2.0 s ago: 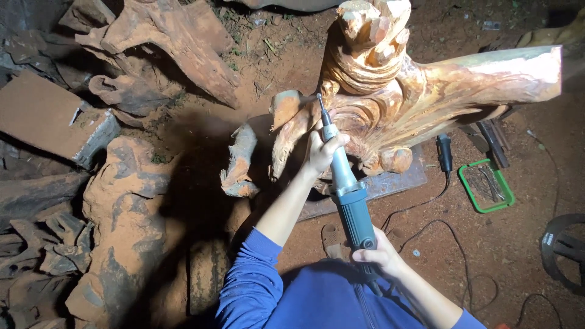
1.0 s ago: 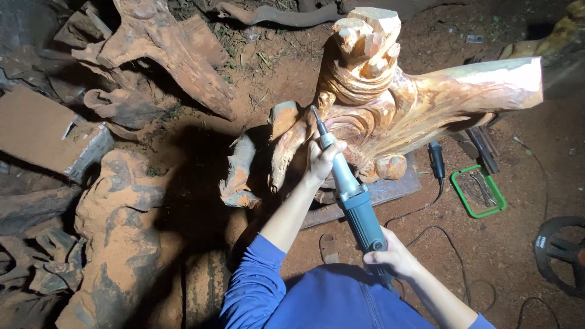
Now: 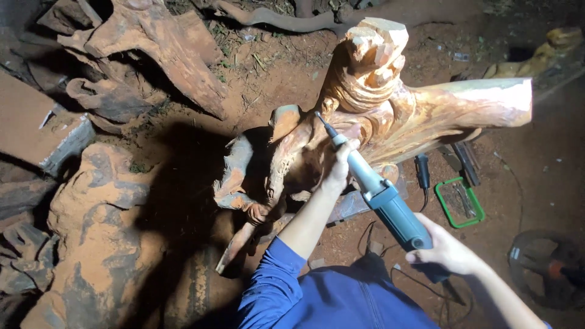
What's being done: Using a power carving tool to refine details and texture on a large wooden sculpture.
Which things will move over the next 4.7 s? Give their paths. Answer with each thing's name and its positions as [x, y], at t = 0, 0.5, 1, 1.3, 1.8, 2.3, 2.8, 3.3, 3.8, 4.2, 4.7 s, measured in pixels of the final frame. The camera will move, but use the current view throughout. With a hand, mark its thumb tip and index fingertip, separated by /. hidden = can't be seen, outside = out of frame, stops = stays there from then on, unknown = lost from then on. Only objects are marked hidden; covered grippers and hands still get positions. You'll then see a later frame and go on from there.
teal and silver die grinder: [384, 200] [415, 174] [413, 170] [417, 171] [418, 167] [425, 162] [428, 155] [426, 148] [432, 148] [436, 141] [435, 138]
left hand: [356, 142]/[357, 126] [368, 121]/[366, 110] [365, 125]/[363, 112] [368, 126]/[362, 113] [371, 124]/[370, 109] [380, 121]/[376, 108] [379, 115]/[376, 108] [381, 104]/[379, 104] [383, 110]/[380, 103] [385, 110]/[382, 107] [381, 101]/[381, 103]
right hand: [407, 258]/[399, 217] [471, 238]/[459, 187] [475, 231]/[459, 181] [477, 230]/[461, 179] [476, 223]/[461, 177] [483, 213]/[466, 169] [488, 201]/[468, 159] [483, 198]/[463, 153] [497, 198]/[475, 153] [502, 186]/[477, 142] [500, 182]/[477, 139]

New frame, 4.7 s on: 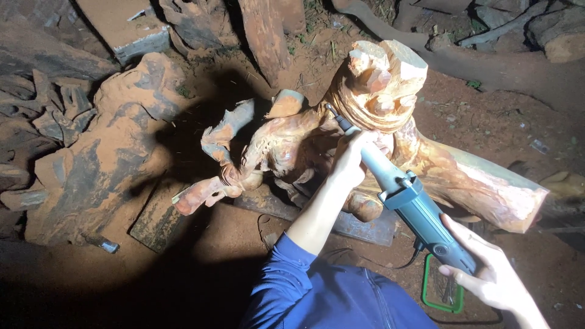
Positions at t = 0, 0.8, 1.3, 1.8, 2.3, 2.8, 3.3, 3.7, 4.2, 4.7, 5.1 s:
teal and silver die grinder: [406, 195] [407, 196] [407, 197] [405, 198] [407, 198] [407, 197] [405, 197] [405, 199] [404, 200] [404, 198] [406, 216]
left hand: [376, 133]/[377, 135] [376, 135]/[378, 135] [376, 141]/[379, 136] [369, 144]/[376, 139] [375, 141]/[379, 136] [370, 144]/[377, 138] [368, 146]/[372, 146] [370, 145]/[373, 145] [371, 145]/[378, 140] [369, 145]/[371, 146] [376, 161]/[383, 154]
right hand: [443, 273]/[444, 218] [447, 272]/[447, 219] [447, 270]/[446, 218] [446, 269]/[444, 217] [447, 271]/[447, 219] [450, 270]/[446, 216] [451, 270]/[442, 216] [448, 272]/[443, 217] [444, 274]/[441, 220] [449, 274]/[441, 217] [435, 285]/[439, 235]

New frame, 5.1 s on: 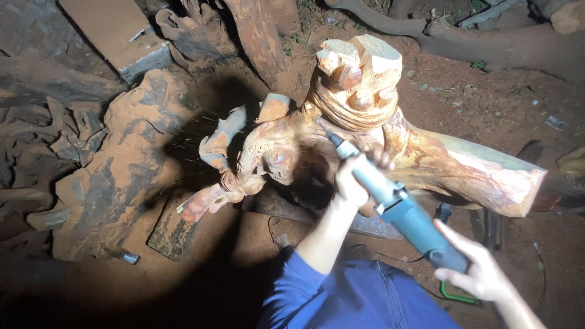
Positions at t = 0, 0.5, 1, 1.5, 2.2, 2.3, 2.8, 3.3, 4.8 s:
teal and silver die grinder: [399, 207] [359, 237] [345, 253] [349, 260] [398, 186] [396, 181] stops
left hand: [362, 155]/[369, 147] [336, 192]/[342, 184] [327, 204]/[330, 202] [337, 203]/[336, 198] [363, 136]/[374, 134] [362, 130]/[364, 134] [365, 132]/[380, 124] [369, 135]/[382, 125] [362, 138]/[371, 137]
right hand: [434, 275]/[435, 225] outside unknown

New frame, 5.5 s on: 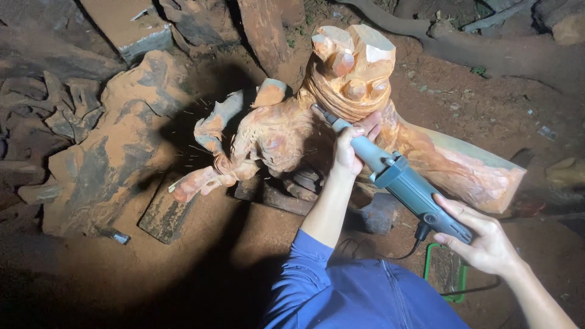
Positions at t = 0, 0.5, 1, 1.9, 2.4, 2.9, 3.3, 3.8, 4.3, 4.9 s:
teal and silver die grinder: [392, 173] [392, 172] [374, 190] [363, 184] [365, 183] [371, 185] [372, 186] [375, 187] [380, 187] [387, 187]
left hand: [361, 129]/[371, 122] [360, 130]/[361, 132] [372, 133]/[379, 106] [361, 124]/[376, 97] [362, 124]/[370, 119] [366, 127]/[377, 104] [367, 128]/[378, 106] [371, 126]/[381, 90] [372, 129]/[382, 100] [376, 129]/[383, 99]
right hand: [437, 241]/[438, 199] [436, 239]/[436, 197] [385, 258]/[408, 205] [371, 248]/[394, 200] [374, 247]/[396, 199] [381, 250]/[401, 200] [383, 251]/[403, 201] [384, 253]/[407, 201] [394, 254]/[413, 201] [402, 253]/[419, 199]

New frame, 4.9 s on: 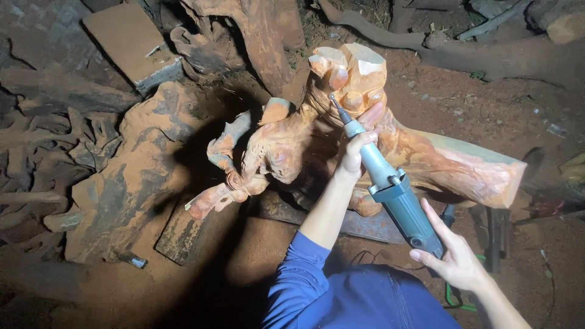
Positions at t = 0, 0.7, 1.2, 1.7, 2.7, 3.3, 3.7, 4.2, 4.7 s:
teal and silver die grinder: [391, 188] [388, 187] [375, 200] [362, 193] [369, 195] [378, 190] [381, 193] [377, 195] [373, 193]
left hand: [375, 134]/[380, 107] [381, 130]/[384, 105] [376, 140]/[377, 119] [366, 134]/[373, 117] stops
right hand: [413, 253]/[424, 199] [406, 255]/[422, 202] [380, 273]/[407, 226] [362, 264]/[390, 220] [376, 269]/[397, 219] [393, 270]/[409, 213] [397, 276]/[413, 215] [388, 279]/[408, 220] [379, 275]/[403, 220]

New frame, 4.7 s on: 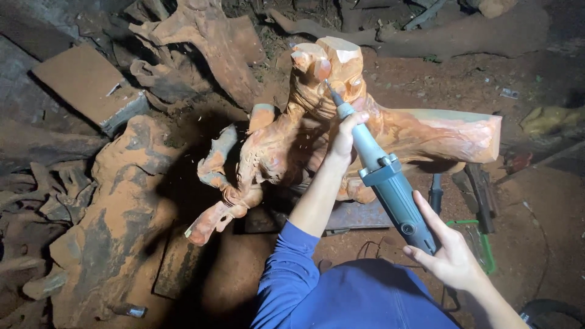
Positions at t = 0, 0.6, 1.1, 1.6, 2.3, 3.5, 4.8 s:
teal and silver die grinder: [381, 173] [382, 176] [397, 246] [386, 231] [389, 188] [394, 190] [399, 194]
left hand: [365, 116]/[364, 99] [365, 120]/[362, 98] [398, 194]/[402, 190] [371, 183]/[372, 182] [362, 148]/[363, 152] [369, 149]/[369, 150] [375, 152]/[378, 152]
right hand: [406, 249]/[416, 191] [405, 252]/[417, 196] [398, 295]/[400, 265] [418, 300]/[425, 254] [428, 248]/[426, 213] [432, 254]/[431, 216] [437, 260]/[435, 222]

